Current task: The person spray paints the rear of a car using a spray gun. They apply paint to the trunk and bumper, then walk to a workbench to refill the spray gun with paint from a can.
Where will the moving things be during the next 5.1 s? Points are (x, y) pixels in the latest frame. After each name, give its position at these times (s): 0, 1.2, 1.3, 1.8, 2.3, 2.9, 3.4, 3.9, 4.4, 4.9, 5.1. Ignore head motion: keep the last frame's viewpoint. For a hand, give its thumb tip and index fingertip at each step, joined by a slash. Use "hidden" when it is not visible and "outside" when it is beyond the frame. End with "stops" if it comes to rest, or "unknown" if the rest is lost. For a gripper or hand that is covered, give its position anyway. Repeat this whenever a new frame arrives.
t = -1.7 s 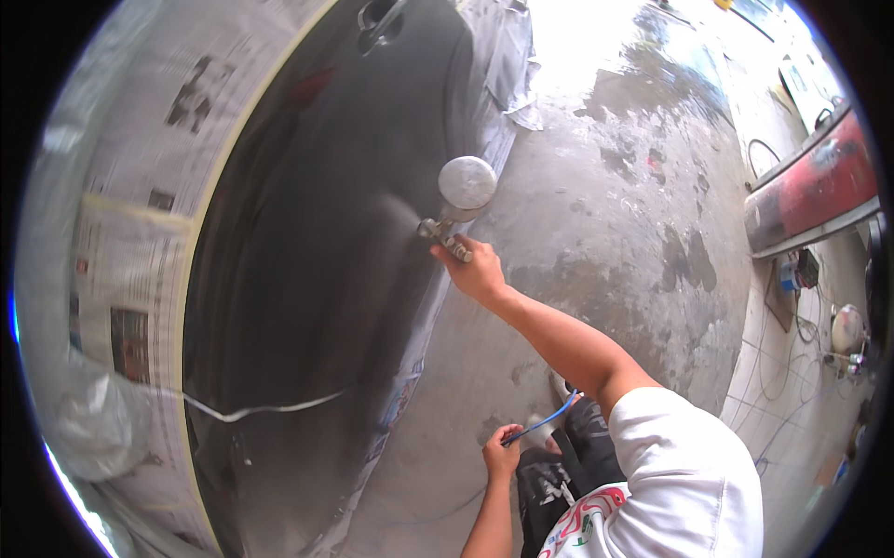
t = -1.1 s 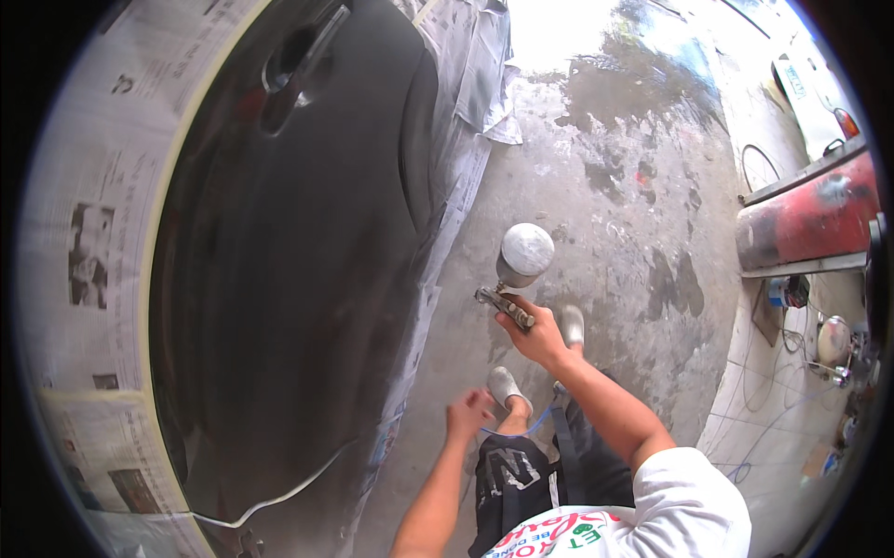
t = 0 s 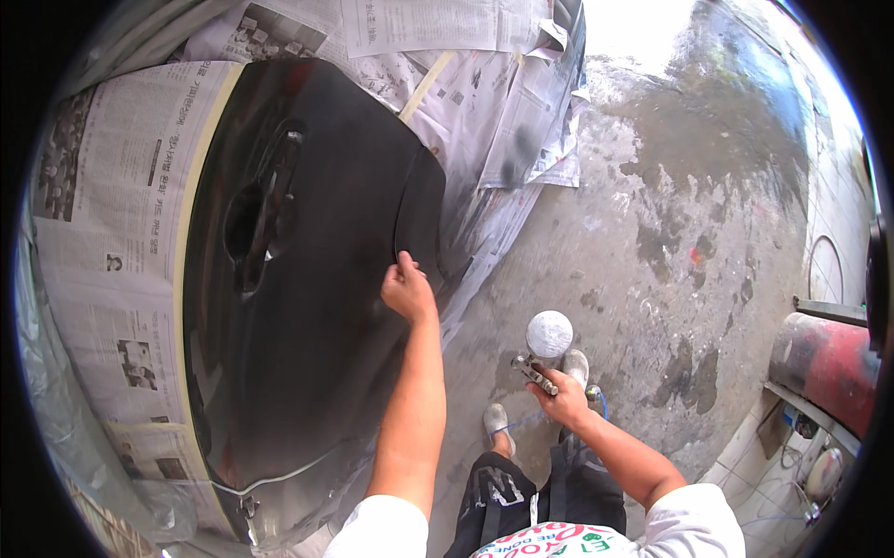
silver spray gun with paint cup: (541, 364) (502, 228) (519, 205) (479, 246) (457, 269) (364, 413) (567, 351) (700, 457) hidden hidden hidden
blue air hose with round filter: (596, 396) (544, 419) (554, 409) (541, 429) (515, 448) (451, 500) (501, 474) (625, 537) (789, 461) (855, 272) (865, 235)
left hand: (403, 256)/(418, 269) (449, 507)/(449, 504) (441, 506)/(442, 503) (436, 498)/(437, 495) (442, 511)/(443, 508) (443, 534)/(444, 534) (456, 510)/(457, 510) (621, 522)/(626, 502) (769, 455)/(770, 442) (811, 303)/(809, 286) (816, 267)/(813, 256)
right hand: (529, 387)/(534, 367) (483, 269)/(494, 252) (493, 239)/(507, 228) (459, 288)/(476, 279) (430, 304)/(451, 286) (367, 440)/(376, 423) (530, 364)/(558, 332) (673, 470)/(678, 453) (860, 369)/(854, 352) unknown

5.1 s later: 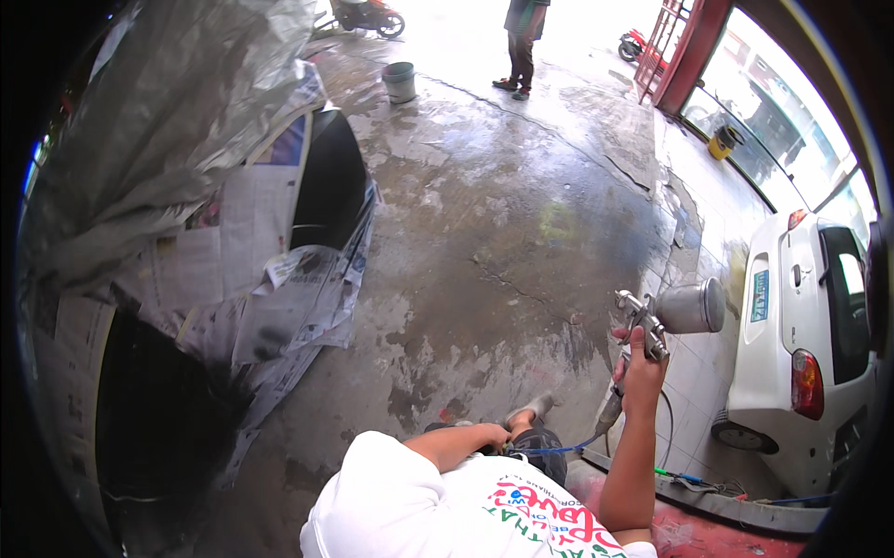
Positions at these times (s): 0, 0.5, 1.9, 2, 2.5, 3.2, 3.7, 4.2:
silver spray gun with paint cup: (652, 321) (703, 138) (601, 60) (602, 55) (604, 51) (557, 96) (491, 117) (422, 121)
blue air hose with round filter: (534, 451) (642, 244) (640, 96) (637, 88) (638, 91) (593, 106) (527, 122) (475, 127)
left hand: (499, 456)/(513, 441) (625, 281)/(622, 272) (622, 86)/(621, 87) (623, 74)/(623, 75) (621, 77)/(619, 79) (586, 126)/(584, 128) (529, 146)/(524, 150) (464, 154)/(463, 155)
right hand: (637, 324)/(634, 318) (694, 137)/(687, 142) (606, 67)/(601, 68) (610, 62)/(602, 60) (609, 57)/(606, 59) (566, 103)/(559, 106) (505, 119)/(494, 128) (427, 127)/(423, 131)

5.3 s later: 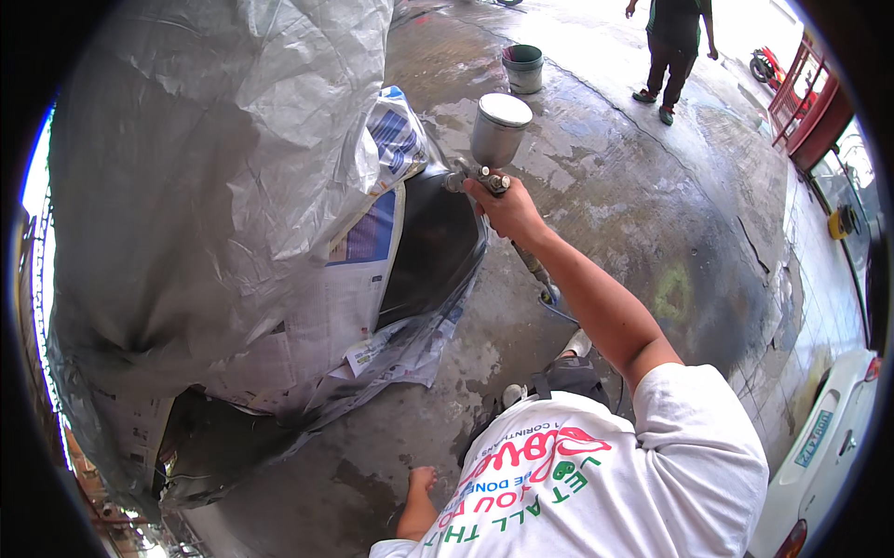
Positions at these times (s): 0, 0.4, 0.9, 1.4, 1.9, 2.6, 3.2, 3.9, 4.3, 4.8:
silver spray gun with paint cup: (487, 165) (476, 183) (505, 190) (444, 273) (494, 240) (509, 237) (444, 342) (497, 267) (440, 334) (515, 253)
blue air hose with round filter: (550, 296) (546, 318) (542, 341) (533, 314) (582, 322) (516, 351) (501, 342) (505, 331) (493, 351) (520, 340)
left hand: (432, 466)/(436, 470) (447, 467)/(449, 465) (426, 480)/(426, 477) (424, 479)/(424, 476) (444, 491)/(444, 490) (470, 497)/(470, 494) (480, 509)/(475, 496) stops
right hand: (464, 185)/(472, 188) (456, 207)/(466, 192) (485, 211)/(493, 199) (440, 296)/(442, 276) (474, 261)/(484, 237) (491, 257)/(499, 242) (437, 360)/(439, 340) (481, 284)/(492, 275) (441, 354)/(448, 347) (497, 273)/(507, 268)

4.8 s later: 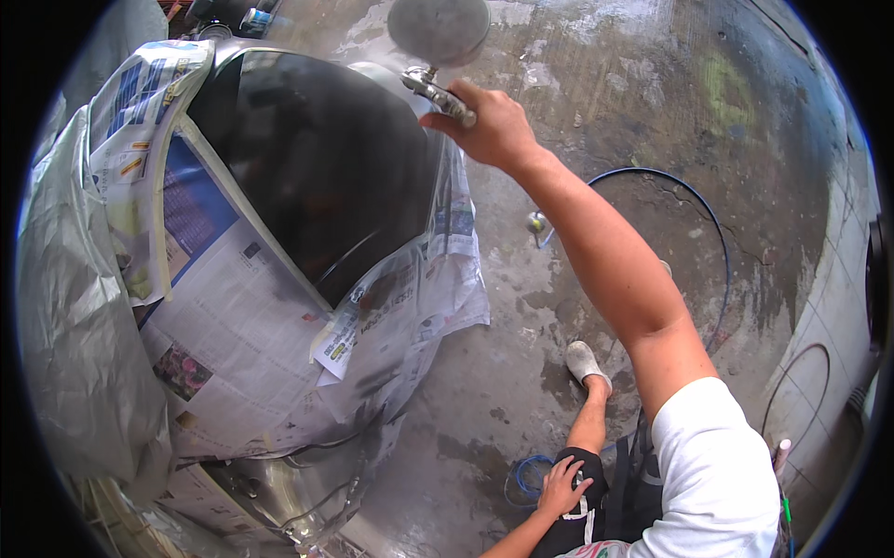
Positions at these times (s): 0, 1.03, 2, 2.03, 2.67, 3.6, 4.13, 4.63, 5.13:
silver spray gun with paint cup: (436, 78) (455, 139) (472, 196) (470, 208) (496, 123) (490, 57) (448, 16) outside outside
blue air hose with round filter: (538, 223) (563, 184) (542, 217) (539, 221) (531, 246) (527, 157) outside outside outside
right hand: (424, 127)/(445, 111) (447, 174)/(466, 160) (464, 226)/(476, 214) (464, 238)/(475, 226) (482, 148)/(498, 144) (485, 81)/(494, 77) (460, 20)/(460, 32) outside outside

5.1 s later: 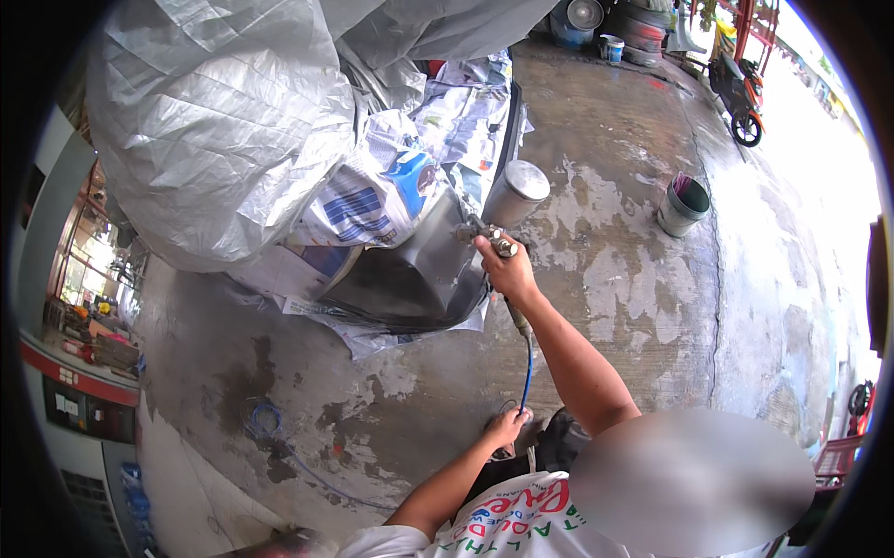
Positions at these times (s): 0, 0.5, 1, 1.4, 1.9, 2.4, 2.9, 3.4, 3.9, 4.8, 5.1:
silver spray gun with paint cup: (496, 226) (476, 274) (520, 230) (507, 270) (503, 279) (520, 261) (519, 273) (499, 303) (510, 287) (499, 301) (471, 334)
blue air hose with round filter: (524, 405) (560, 398) (555, 388) (548, 383) (572, 378) (577, 376) (580, 381) (580, 383) (578, 385) (574, 385) (581, 386)
left hand: (525, 414)/(525, 413) (556, 408)/(553, 410) (558, 400)/(554, 398) (550, 392)/(550, 385) (567, 384)/(562, 371) (576, 378)/(568, 366) (581, 381)/(574, 371) (584, 382)/(576, 373) (584, 381)/(577, 373) (585, 383)/(575, 360) (587, 392)/(581, 368)
right hand: (473, 241)/(476, 245) (471, 300)/(469, 279) (502, 254)/(506, 231) (501, 294)/(495, 278) (498, 301)/(492, 282) (510, 281)/(508, 264) (507, 291)/(503, 280) (498, 319)/(492, 304) (502, 306)/(502, 287) (490, 321)/(487, 301) (476, 350)/(469, 335)

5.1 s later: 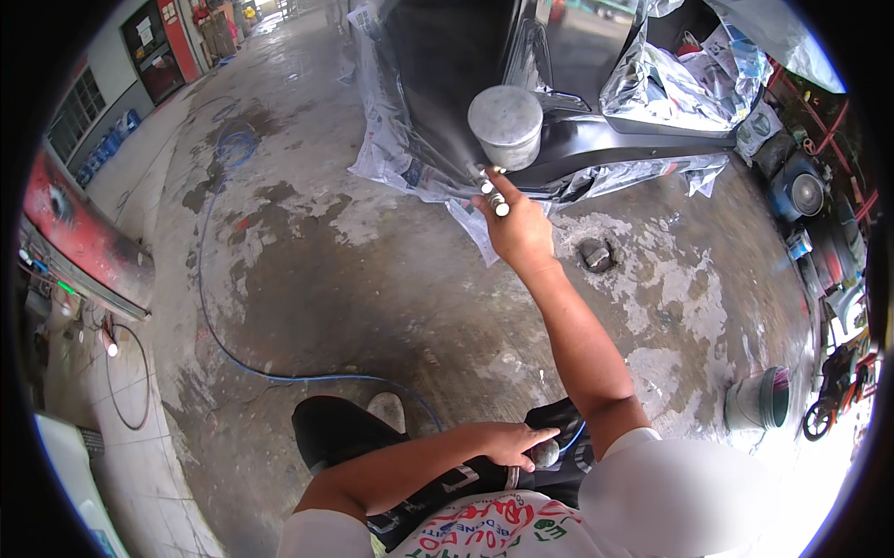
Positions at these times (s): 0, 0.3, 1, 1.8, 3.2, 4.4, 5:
silver spray gun with paint cup: (496, 170) (503, 178) (559, 200) (545, 234) (628, 225) (738, 188) (752, 172)
blue air hose with round filter: (545, 451) (540, 451) (543, 446) (541, 447) (590, 345) (745, 262) (754, 237)
left hand: (529, 468)/(555, 429) (525, 468)/(545, 431) (525, 465)/(545, 430) (527, 466)/(542, 434) (555, 340)/(554, 336) (719, 289)/(717, 287) (734, 256)/(732, 261)
right hand: (476, 200)/(491, 174) (484, 200)/(498, 181) (534, 218)/(552, 198) (520, 246)/(538, 225) (616, 236)/(613, 227) (734, 184)/(730, 187) (748, 169)/(746, 171)

